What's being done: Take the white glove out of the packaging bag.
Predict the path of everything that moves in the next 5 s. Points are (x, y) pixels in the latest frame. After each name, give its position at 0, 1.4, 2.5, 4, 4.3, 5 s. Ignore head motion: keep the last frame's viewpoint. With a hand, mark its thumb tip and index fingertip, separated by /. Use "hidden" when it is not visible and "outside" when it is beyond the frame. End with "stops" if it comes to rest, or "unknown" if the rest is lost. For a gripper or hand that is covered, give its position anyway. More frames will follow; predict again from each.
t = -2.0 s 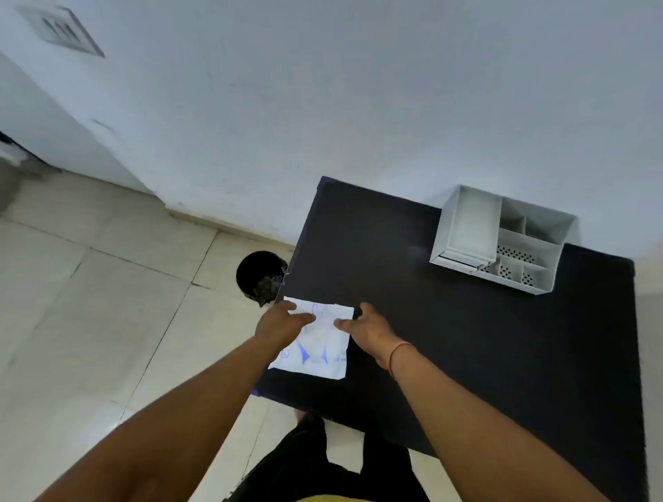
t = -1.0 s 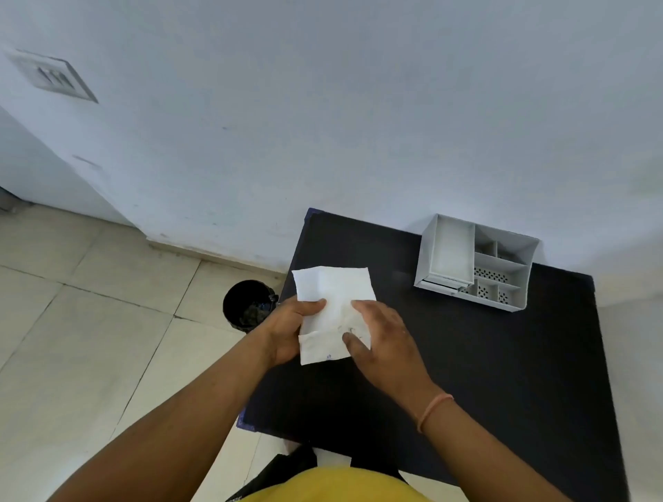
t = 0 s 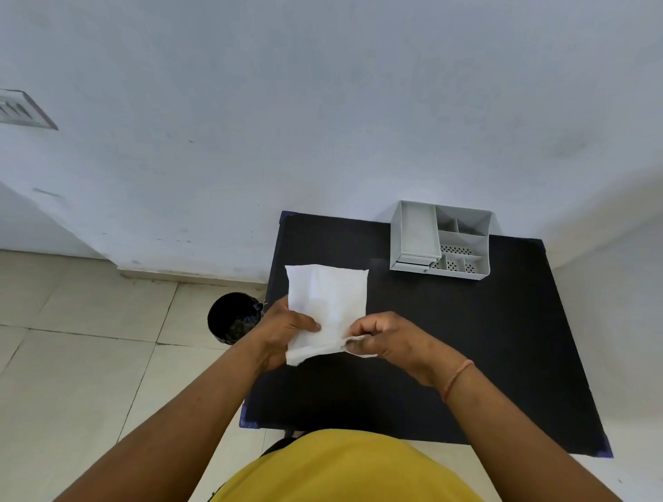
white packaging bag with blue print: (326, 309) (367, 323) (352, 333) (354, 339) (318, 334) (322, 349)
folded white glove: hidden hidden hidden hidden (422, 347) (388, 320)
left hand: (323, 330)/(323, 299) (361, 310)/(369, 329) (340, 290)/(345, 301) (324, 319)/(332, 319) (295, 326)/(294, 324) (387, 306)/(391, 307)
right hand: (348, 345)/(342, 340) (363, 331)/(364, 335) (358, 357)/(353, 332) (400, 339)/(387, 333) (435, 347)/(434, 335) (412, 331)/(399, 328)

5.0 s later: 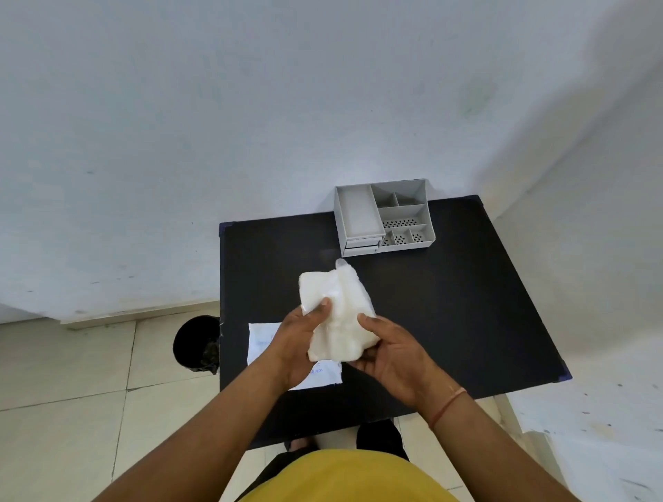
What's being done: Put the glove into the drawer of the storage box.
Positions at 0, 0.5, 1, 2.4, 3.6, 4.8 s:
folded white glove: (336, 314) (350, 336) (401, 314) (394, 274) (423, 277) (394, 264)
left hand: (330, 301)/(338, 300) (327, 292)/(350, 309) (397, 321)/(397, 314) (389, 278)/(382, 274) (356, 249)/(356, 249) (359, 274)/(363, 278)
right hand: (359, 319)/(349, 318) (371, 337)/(367, 334) (414, 321)/(411, 308) (422, 277)/(405, 281) (430, 292)/(430, 282) (397, 278)/(397, 269)

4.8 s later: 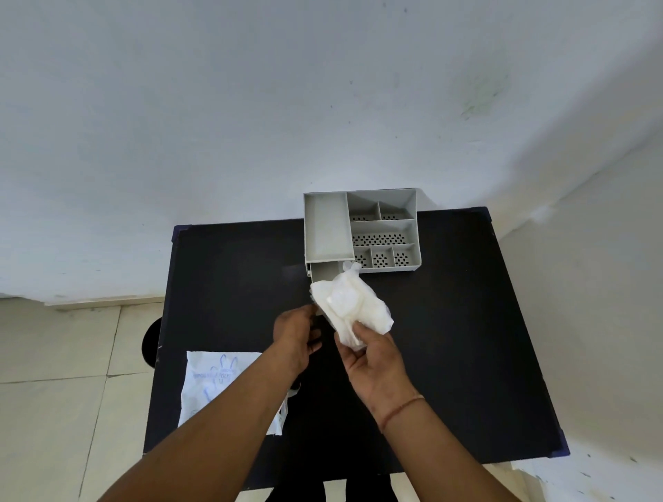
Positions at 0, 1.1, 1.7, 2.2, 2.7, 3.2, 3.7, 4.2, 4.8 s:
folded white glove: (351, 304) (333, 287) (330, 279) (326, 280) (329, 282) (322, 283) (326, 283) (330, 274) (331, 277)
left hand: (314, 308)/(319, 312) (310, 305)/(314, 285) (326, 324)/(324, 295) (321, 319)/(319, 307) (317, 318)/(314, 314) (318, 316)/(318, 308) (312, 317)/(312, 309) (322, 315)/(324, 283) (312, 299)/(311, 295)
right hand: (351, 326)/(357, 311) (351, 297)/(362, 293) (346, 312)/(337, 284) (340, 317)/(322, 277) (343, 298)/(340, 273) (324, 302)/(319, 267) (341, 312)/(331, 277) (336, 322)/(328, 278) (342, 296)/(347, 285)

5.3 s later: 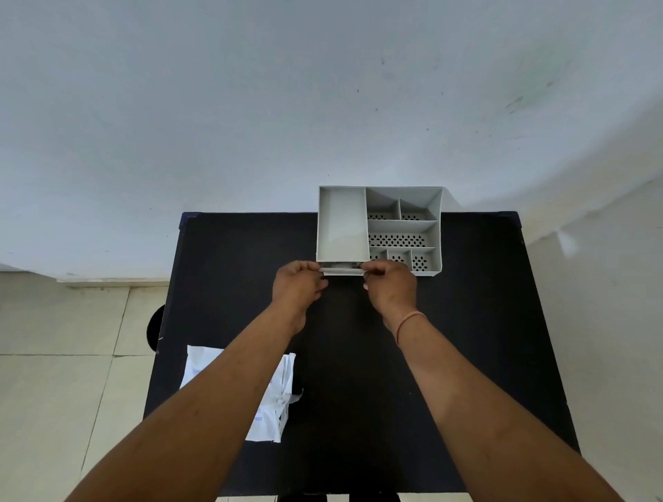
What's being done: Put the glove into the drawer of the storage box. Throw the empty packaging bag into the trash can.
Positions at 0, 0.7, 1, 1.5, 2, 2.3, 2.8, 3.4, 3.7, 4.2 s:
white packaging bag with blue print: (249, 397) (249, 397) (206, 414) (83, 476) outside hidden hidden outside outside (51, 289)
left hand: (317, 282)/(322, 269) (268, 325)/(265, 318) (214, 384)/(203, 376) (194, 410)/(193, 368) outside outside outside outside outside (76, 297)/(83, 295)
right hand: (368, 277)/(359, 268) (296, 337)/(297, 327) (264, 374)/(286, 347) (193, 377)/(170, 389) (122, 417)/(107, 415) outside outside outside outside (107, 311)/(118, 308)

